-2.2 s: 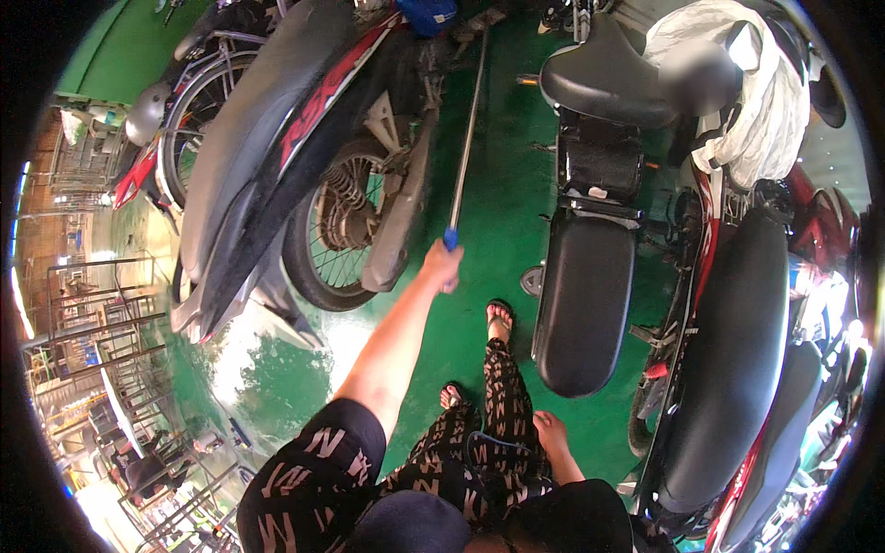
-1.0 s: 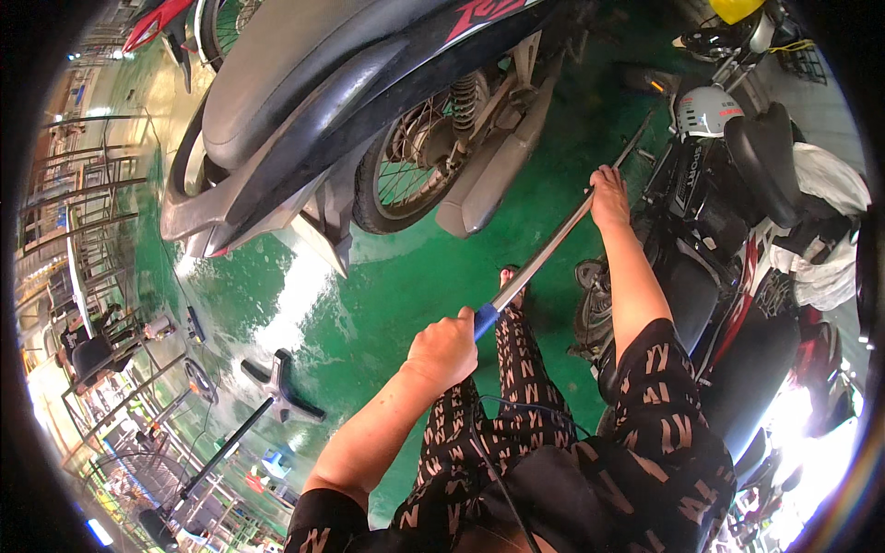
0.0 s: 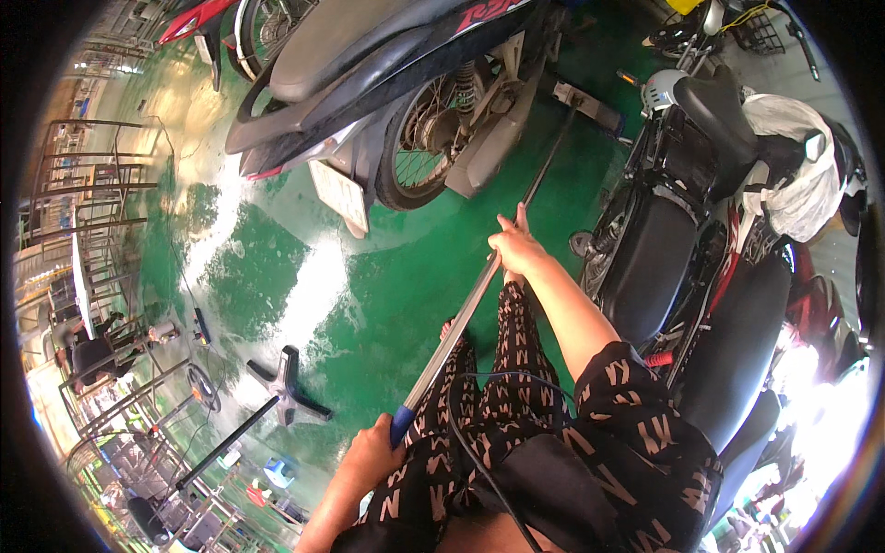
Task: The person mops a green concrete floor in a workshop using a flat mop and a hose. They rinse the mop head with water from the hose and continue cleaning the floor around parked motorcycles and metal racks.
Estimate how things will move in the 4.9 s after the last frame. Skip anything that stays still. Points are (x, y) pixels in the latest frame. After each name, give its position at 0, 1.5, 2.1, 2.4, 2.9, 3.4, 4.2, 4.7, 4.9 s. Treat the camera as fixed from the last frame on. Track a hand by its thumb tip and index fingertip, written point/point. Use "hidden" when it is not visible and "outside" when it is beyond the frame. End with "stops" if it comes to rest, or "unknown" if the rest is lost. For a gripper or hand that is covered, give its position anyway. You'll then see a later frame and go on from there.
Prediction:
flat mop with steel pole and blue grip: (506, 246) (267, 398) (154, 303) (166, 239) (234, 107) (217, 121) (212, 158) (261, 57) (320, 4)
left hand: (400, 445)/(388, 428) outside (84, 425)/(86, 419) (96, 366)/(95, 356) (154, 209)/(152, 213) (117, 225)/(120, 232) (115, 265)/(121, 272) (188, 148)/(185, 160) (286, 66)/(276, 75)
right hand: (501, 254)/(496, 251) (263, 425)/(282, 422) (174, 336)/(183, 333) (187, 267)/(189, 267) (270, 118)/(274, 115) (231, 151)/(238, 147) (218, 185)/(215, 179) (272, 98)/(277, 76) (265, 131)/(272, 109)

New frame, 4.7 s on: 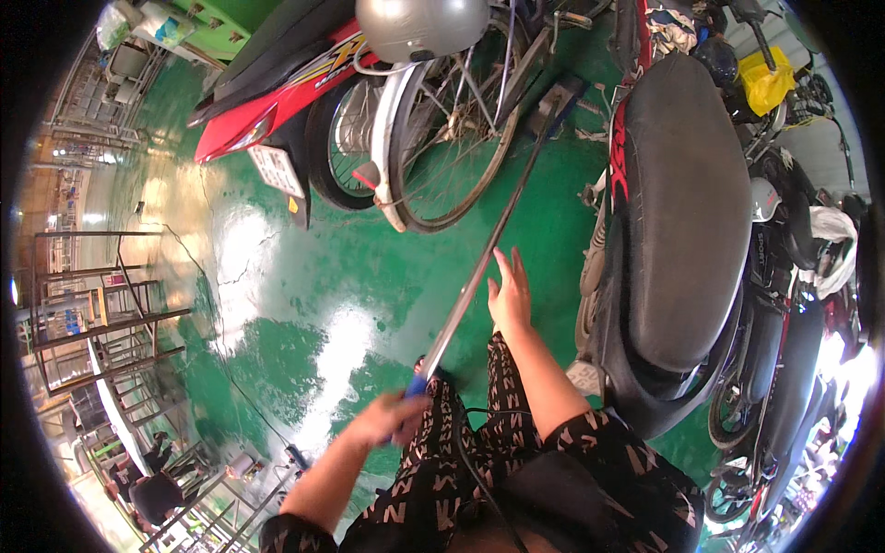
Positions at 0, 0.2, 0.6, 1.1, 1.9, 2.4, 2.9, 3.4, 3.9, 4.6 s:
flat mop with steel pole and blue grip: (495, 238) (533, 140) (508, 206) (511, 201) (466, 315) (337, 399) (266, 384) (313, 358) (323, 316) (212, 376)
left hand: (429, 401)/(419, 412) (499, 236)/(486, 249) (438, 339)/(432, 343) (434, 314)/(429, 310) (405, 470)/(404, 470) (276, 526)/(271, 516) outside (261, 524)/(263, 519) (309, 404)/(320, 389) (133, 454)/(128, 436)
right hand: (491, 283)/(497, 255) (491, 329)/(496, 300) (553, 403)/(561, 390) (532, 384)/(535, 376) (463, 305)/(474, 302) (336, 398)/(350, 363) (269, 419)/(265, 402) (331, 380)/(332, 373) (357, 330)/(349, 301) (236, 371)/(245, 378)

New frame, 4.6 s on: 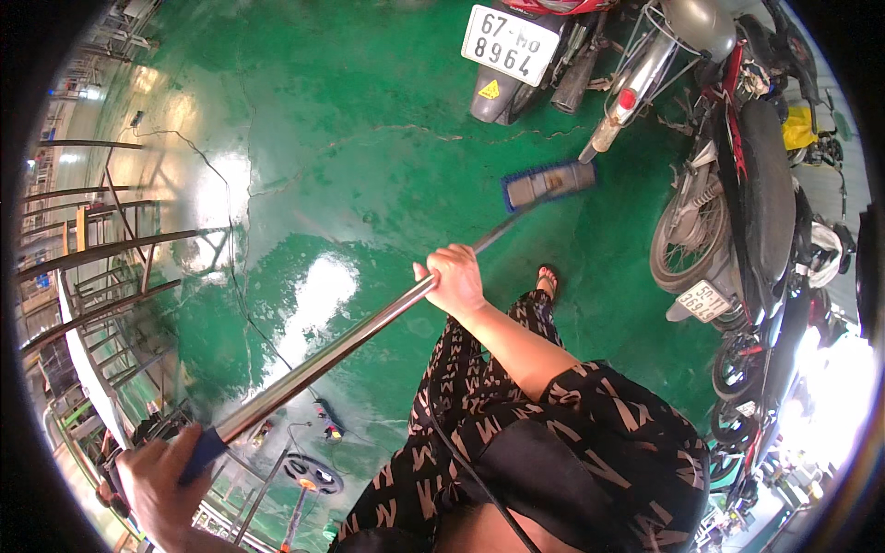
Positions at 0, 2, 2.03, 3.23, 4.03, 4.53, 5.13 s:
flat mop with steel pole and blue grip: (454, 263) outside outside outside outside outside outside
left hand: (203, 468)/(191, 428) (224, 30)/(230, 17) (221, 33)/(228, 21) (341, 5)/(342, 2) outside outside (289, 26)/(298, 13)
right hand: (419, 270)/(440, 280) (373, 8)/(381, 5) (369, 10)/(377, 7) (395, 87)/(406, 90) (432, 146)/(432, 153) (420, 165)/(421, 173) (404, 146)/(410, 147)

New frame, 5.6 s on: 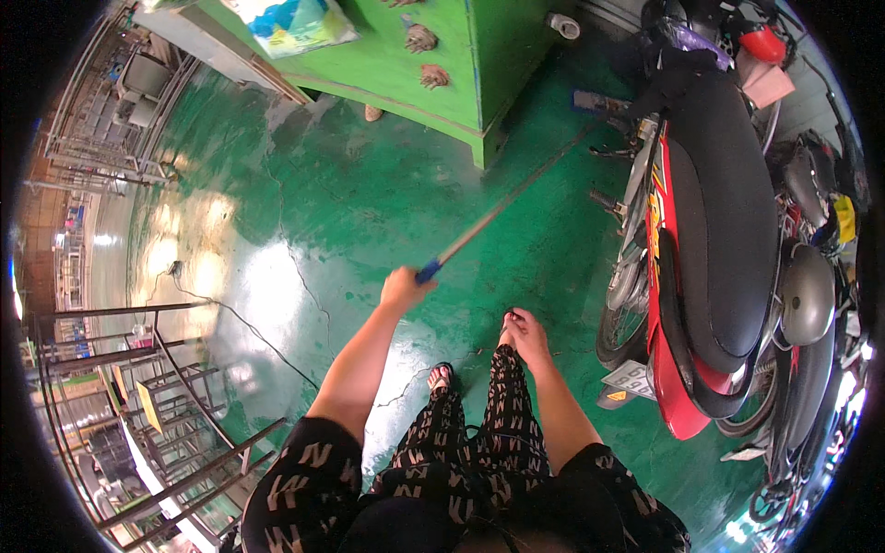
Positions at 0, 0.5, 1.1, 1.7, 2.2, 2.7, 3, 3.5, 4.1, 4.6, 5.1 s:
flat mop with steel pole and blue grip: (512, 196) (421, 337) (286, 314) (396, 281) (383, 324) (349, 296) (359, 266) (319, 273) (335, 274) (362, 285) (313, 333)
left hand: (436, 285)/(419, 284) (314, 526)/(306, 526) (227, 518)/(207, 497) (394, 418)/(387, 411) (386, 457)/(380, 445) (313, 377)/(306, 364) (314, 337)/(313, 335) (300, 362)/(290, 347) (340, 365)/(329, 350) (336, 373)/(334, 359) (289, 457)/(280, 438)
right hand: (505, 323)/(514, 310) (430, 328)/(460, 312) (311, 300)/(312, 299) (432, 241)/(436, 242) (420, 296)/(422, 291) (394, 234)/(395, 236) (401, 206)/(400, 206) (348, 216)/(347, 215) (356, 230)/(360, 226) (398, 240)/(398, 232) (345, 322)/(340, 302)

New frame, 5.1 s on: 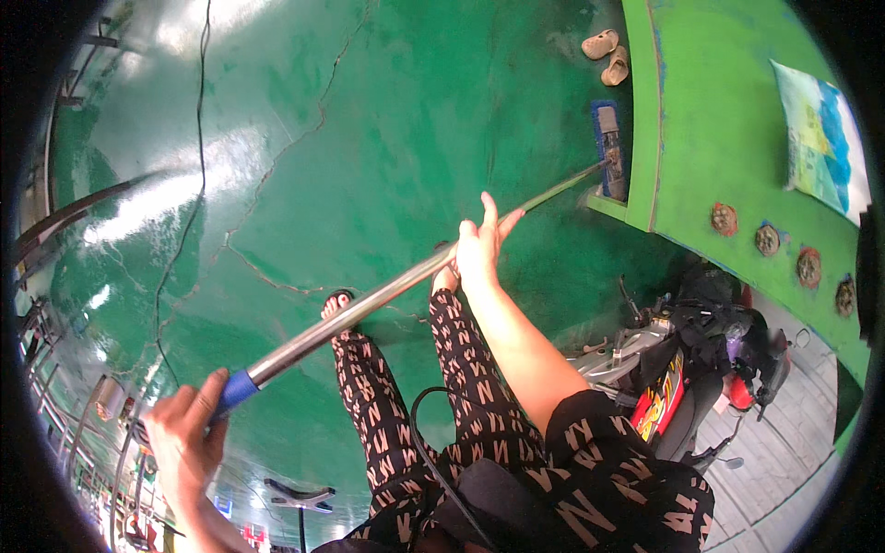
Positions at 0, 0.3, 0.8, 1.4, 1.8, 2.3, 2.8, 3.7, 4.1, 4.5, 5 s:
flat mop with steel pole and blue grip: (484, 235) (472, 314) (533, 277) outside outside outside outside outside hidden hidden hidden
left hand: (217, 417)/(218, 373) outside/(215, 532) outside (636, 362)/(445, 173) unknown
right hand: (467, 222)/(488, 191) (420, 309)/(442, 263) (425, 318)/(478, 229) outside outside outside (466, 31)/(478, 7) (491, 25)/(489, 7) unknown

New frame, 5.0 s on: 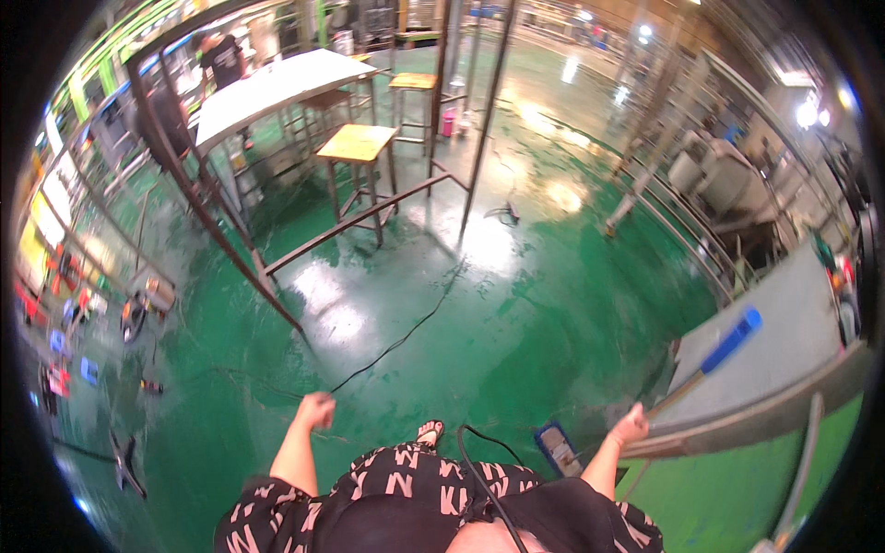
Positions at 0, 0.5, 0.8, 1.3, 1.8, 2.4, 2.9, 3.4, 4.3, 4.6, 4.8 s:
flat mop with steel pole and blue grip: (643, 418) (658, 372) (666, 338) (676, 270) (686, 235) (701, 200) (684, 168) (657, 133) (631, 122) (638, 104) (636, 93)
left hand: (332, 405)/(331, 399) (346, 446)/(345, 449) (370, 452)/(367, 454) (381, 462)/(380, 460) (430, 285)/(427, 286) (471, 274)/(467, 278) (527, 208)/(523, 211) (522, 189)/(518, 192) (544, 131)/(540, 133) (524, 133)/(520, 137) (523, 110)/(520, 113)
right hand: (641, 405)/(631, 419) (642, 277)/(636, 287) (690, 221)/(686, 238) (763, 226)/(754, 250) (762, 190)/(755, 205) (737, 168)/(730, 178) (723, 136)/(721, 139) (694, 104)/(689, 111) (661, 93)/(660, 90) (656, 85)/(657, 83) (653, 76)/(654, 77)

